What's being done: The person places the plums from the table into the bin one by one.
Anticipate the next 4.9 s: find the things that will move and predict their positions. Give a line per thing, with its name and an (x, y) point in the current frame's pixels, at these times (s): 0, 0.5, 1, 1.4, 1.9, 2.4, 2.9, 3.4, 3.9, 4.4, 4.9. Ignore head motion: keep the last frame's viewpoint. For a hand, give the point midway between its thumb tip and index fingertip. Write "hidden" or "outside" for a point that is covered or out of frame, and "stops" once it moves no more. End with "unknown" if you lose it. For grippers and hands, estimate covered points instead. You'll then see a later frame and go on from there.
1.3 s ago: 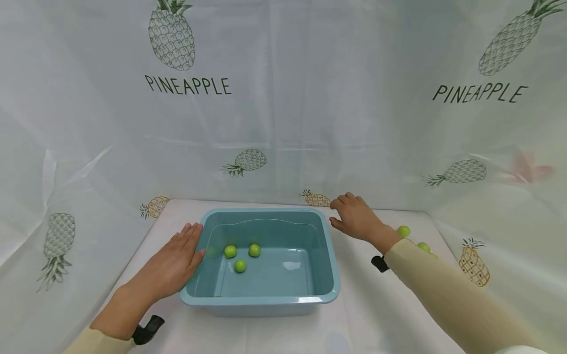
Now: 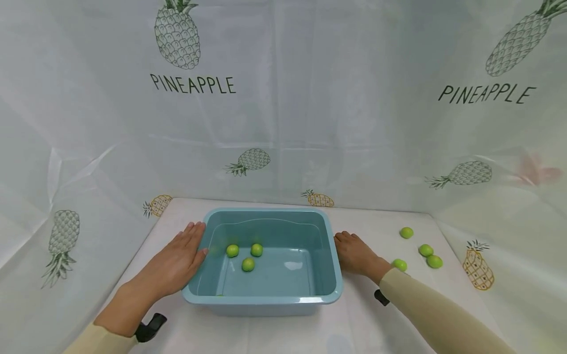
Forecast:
green plum: hidden (340, 246) (343, 241) (347, 237) (344, 228) (319, 208) (285, 239) (280, 247) (273, 270) stops
right hand: (334, 256) (342, 254) (348, 246) (351, 241) (349, 232) (323, 212) (287, 244) (281, 253) (279, 250) (292, 231) (367, 219)

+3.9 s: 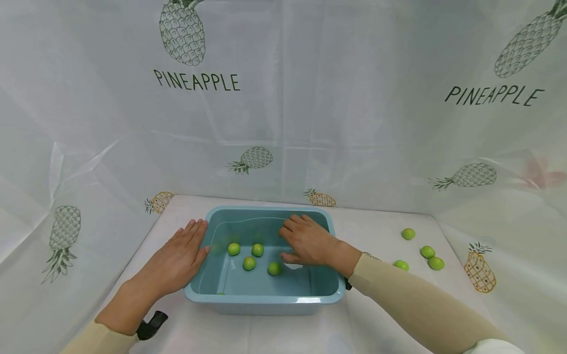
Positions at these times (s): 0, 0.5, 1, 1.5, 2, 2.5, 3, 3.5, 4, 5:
green plum: (401, 266) (401, 266) (401, 266) (401, 266) (401, 266) (402, 266) (399, 256) (379, 238) (342, 223) (279, 234)
right hand: (281, 250) (294, 231) (370, 220) (412, 248) (412, 267) (411, 272) (408, 263) (389, 246) (350, 227) (284, 238)

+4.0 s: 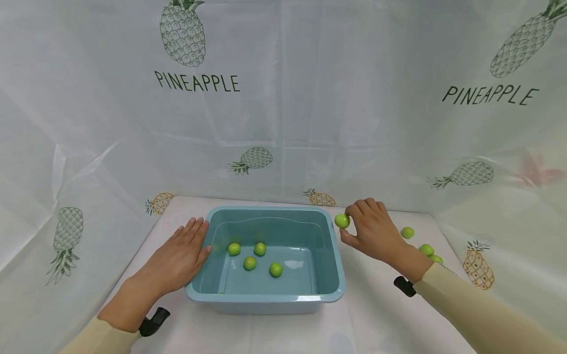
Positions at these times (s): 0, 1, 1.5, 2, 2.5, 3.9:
green plum: (342, 221) (279, 233) (280, 234) (281, 259) stops
right hand: (350, 226) (284, 237) (284, 239) (285, 236) (308, 221) (440, 255)

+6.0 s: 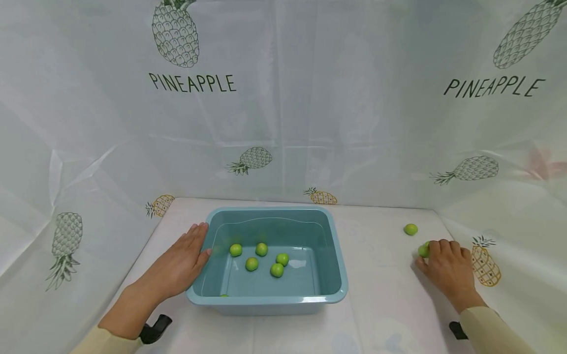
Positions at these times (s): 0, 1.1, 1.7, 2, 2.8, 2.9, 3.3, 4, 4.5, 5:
green plum: (424, 251) (367, 225) (319, 221) (292, 234) (265, 255) (259, 254) (239, 263) (242, 267) (236, 292) (236, 292)
right hand: (434, 259) (377, 228) (327, 220) (300, 235) (275, 259) (269, 257) (248, 265) (251, 271) (253, 260) (279, 221)

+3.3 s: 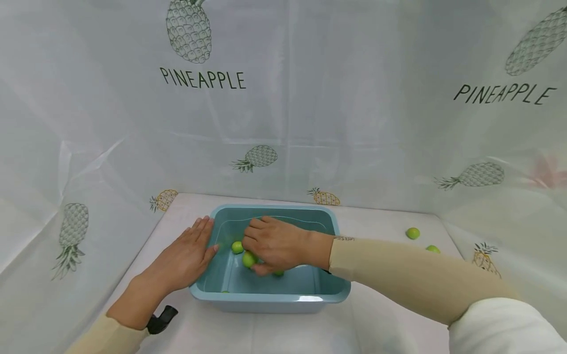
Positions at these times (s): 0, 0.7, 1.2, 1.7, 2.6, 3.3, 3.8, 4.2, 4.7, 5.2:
green plum: (249, 260) (250, 264) (244, 288) stops
right hand: (252, 262) (255, 269) (257, 258) (285, 220) (394, 212) (433, 235) (442, 248) (442, 255) (444, 260) (445, 259)

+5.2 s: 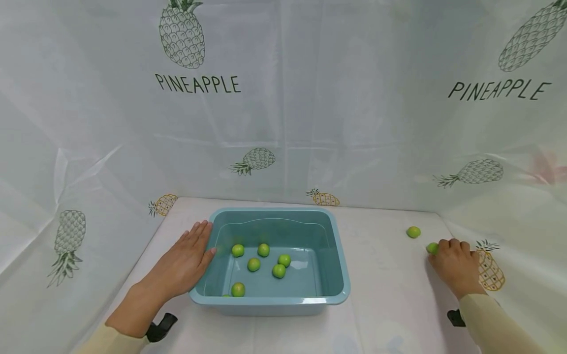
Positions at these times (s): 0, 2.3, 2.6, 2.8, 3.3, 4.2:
green plum: (432, 248) (368, 219) (348, 216) (332, 224) (306, 242) (288, 265)
right hand: (446, 258) (380, 223) (359, 220) (342, 228) (313, 247) (295, 270)

